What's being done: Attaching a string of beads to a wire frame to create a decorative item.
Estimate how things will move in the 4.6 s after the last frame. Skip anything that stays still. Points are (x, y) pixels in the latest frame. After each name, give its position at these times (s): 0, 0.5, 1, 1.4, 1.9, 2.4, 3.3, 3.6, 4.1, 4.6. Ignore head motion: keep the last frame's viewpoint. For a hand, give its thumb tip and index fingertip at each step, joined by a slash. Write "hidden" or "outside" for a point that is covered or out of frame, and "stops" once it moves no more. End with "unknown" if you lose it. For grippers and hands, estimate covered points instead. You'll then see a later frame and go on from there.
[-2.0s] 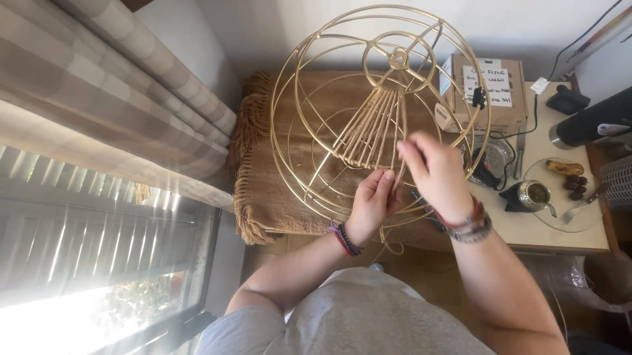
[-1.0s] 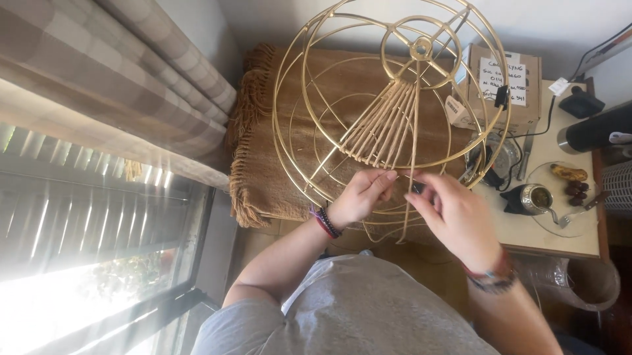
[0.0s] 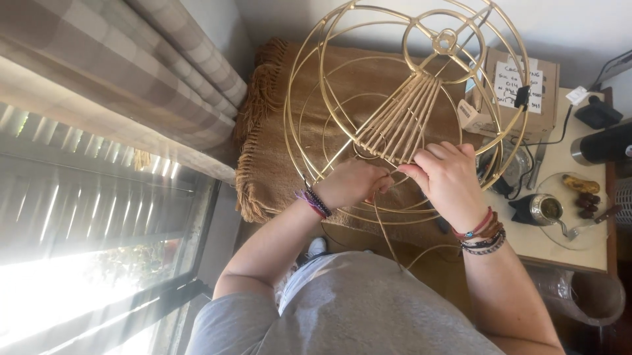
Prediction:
gold wire lampshade frame: (406, 104) (409, 105) (415, 103) (417, 103) (414, 108) (408, 112) (409, 117) stops
tan cord: (377, 207) (385, 208) (404, 167) (430, 150) (454, 169) (547, 92) (405, 182) (408, 181) (408, 182) (413, 186)
left hand: (390, 181)/(381, 193) (385, 181)/(379, 185) (425, 174)/(420, 177) (446, 181)/(443, 182) (407, 173)/(441, 184) (400, 168)/(421, 171) (405, 181)/(413, 201) (410, 185)/(423, 204) (404, 190)/(423, 205) (415, 194)/(431, 213)
right hand: (401, 172)/(420, 169) (400, 169)/(418, 168) (417, 166)/(425, 147) (418, 163)/(430, 130) (458, 173)/(436, 165) (603, 163)/(562, 158) (416, 169)/(411, 164) (416, 169)/(408, 161) (412, 166)/(419, 166) (411, 170)/(420, 170)

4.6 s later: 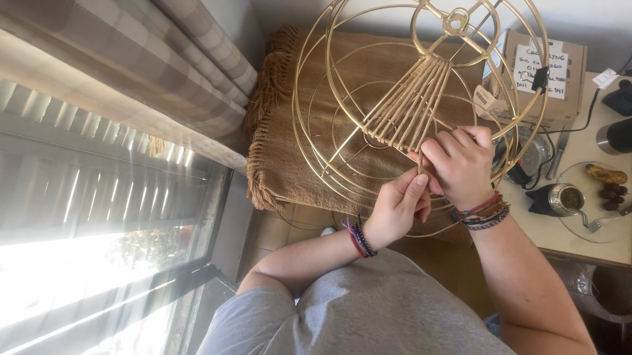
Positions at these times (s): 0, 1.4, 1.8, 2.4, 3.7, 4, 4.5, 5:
tan cord: (420, 168) (439, 177) (413, 203) (420, 204) (412, 219) (444, 179) (434, 182) (431, 179)
left hand: (421, 175)/(437, 194) (424, 183)/(419, 210) (423, 179)/(440, 203) (422, 183)/(410, 211) (417, 180)/(415, 213) (421, 184)/(406, 215) (422, 188)/(411, 215) (421, 182)/(415, 213)
right hand: (419, 151)/(428, 152) (482, 163)/(460, 172) (420, 240)/(432, 252) (439, 227)/(432, 239) (411, 251)/(432, 261) (502, 161)/(475, 157) (459, 170)/(443, 159) (441, 192)/(430, 164)

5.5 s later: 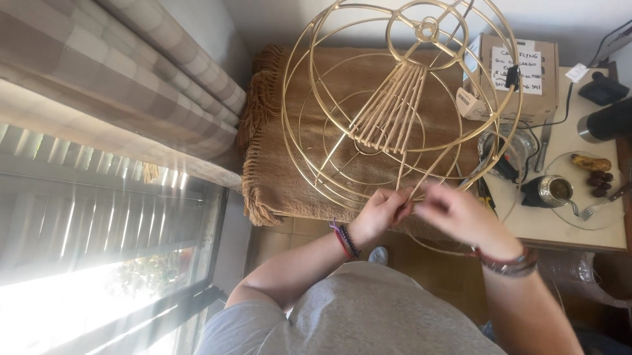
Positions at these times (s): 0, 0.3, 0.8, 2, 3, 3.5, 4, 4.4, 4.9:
gold wire lampshade frame: (402, 103) (402, 103) (402, 103) (402, 103) (402, 103) (402, 103) (402, 98) (406, 97) (407, 90)
tan cord: (416, 189) (421, 202) (436, 215) (410, 197) (411, 182) (403, 189) (399, 196) (438, 161) (439, 150)
left hand: (412, 187)/(406, 217) (409, 186)/(428, 207) (410, 188)/(419, 219) (413, 187)/(406, 219) (411, 195)/(404, 224) (396, 181)/(409, 207) (403, 132)/(390, 143) (432, 55)/(416, 74) (441, 42)/(427, 60)
right hand: (422, 211)/(419, 209) (433, 222)/(427, 228) (462, 211)/(450, 214) (409, 218)/(415, 216) (438, 167)/(424, 176) (421, 220)/(408, 206) (395, 163)/(394, 171) (420, 85)/(424, 103) (428, 57)/(422, 62)

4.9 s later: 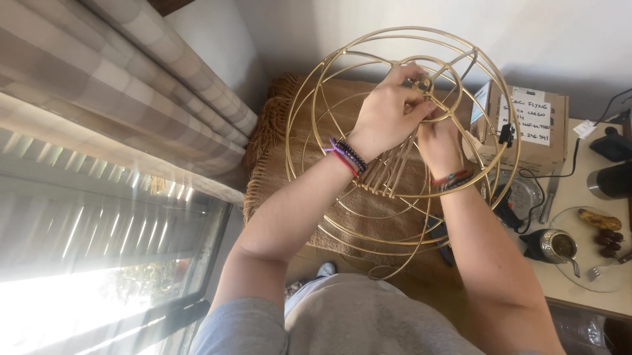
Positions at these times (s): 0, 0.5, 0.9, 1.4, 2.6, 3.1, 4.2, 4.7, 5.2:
gold wire lampshade frame: (402, 141) (398, 148) (395, 143) (392, 155) (392, 159) (390, 157) (382, 157) (382, 156) (388, 158)
tan cord: (428, 202) (425, 188) (434, 231) (393, 216) (406, 256) (436, 223) (395, 230) (392, 269) (407, 190)
left hand: (432, 104)/(419, 119) (431, 114)/(422, 121) (401, 262)/(401, 273) (389, 223)/(384, 211) (398, 217)/(410, 232) (394, 207)/(413, 224) (390, 199)/(385, 230) (392, 203)/(399, 228) (395, 201)/(393, 234)
right hand: (424, 113)/(419, 116) (405, 205)/(425, 195) (403, 202)/(425, 198) (404, 207)/(422, 204) (444, 253)/(437, 237) (443, 156)/(435, 177) (407, 251)/(405, 247) (395, 307)/(399, 318) (408, 148)/(417, 169)

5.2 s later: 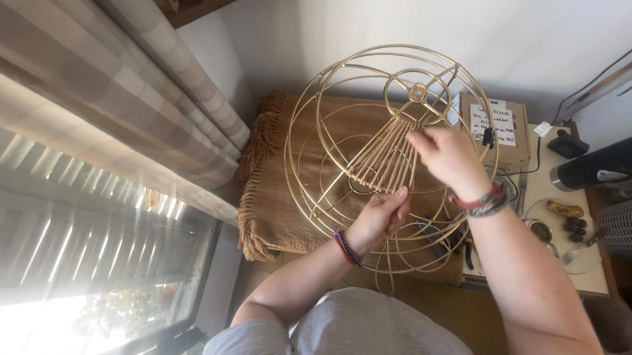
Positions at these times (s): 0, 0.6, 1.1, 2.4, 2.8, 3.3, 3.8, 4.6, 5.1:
tan cord: (413, 176) (393, 225) (441, 215) (417, 179) (397, 228) (439, 235) (416, 177) (412, 185) (393, 231)
right hand: (412, 137)/(420, 156) (411, 260)/(417, 264) (495, 164)/(484, 185) (428, 125)/(422, 142) (414, 251)/(416, 260) (463, 211)/(450, 217) (426, 129)/(422, 146) (423, 148)/(416, 159) (409, 257)/(404, 247)

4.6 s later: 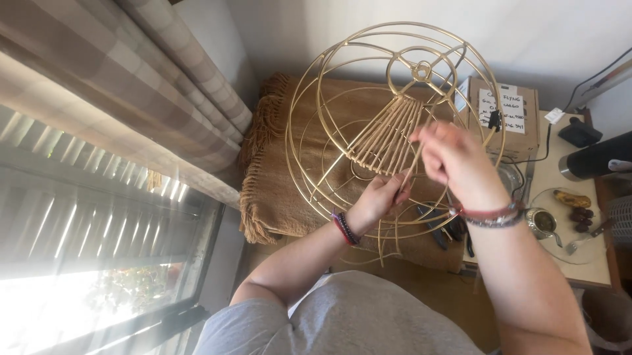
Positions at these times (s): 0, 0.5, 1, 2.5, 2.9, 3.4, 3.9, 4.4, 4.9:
tan cord: (412, 168) (392, 214) (411, 183) (394, 190) (401, 188) (397, 190) (398, 188) (399, 186) (408, 162)
left hand: (408, 169)/(401, 202) (405, 172)/(407, 204) (403, 181)/(401, 207) (425, 114)/(416, 108) (422, 101)/(414, 101) (419, 102)/(414, 103) (420, 101)/(415, 100) (420, 100)/(413, 101) (422, 99)/(419, 105)
right hand: (425, 129)/(417, 140) (408, 241)/(403, 232) (411, 150)/(422, 153) (390, 187)/(390, 192) (402, 183)/(400, 194) (396, 186)/(394, 196) (397, 185)/(394, 195) (395, 185)/(393, 194) (397, 166)/(392, 166)

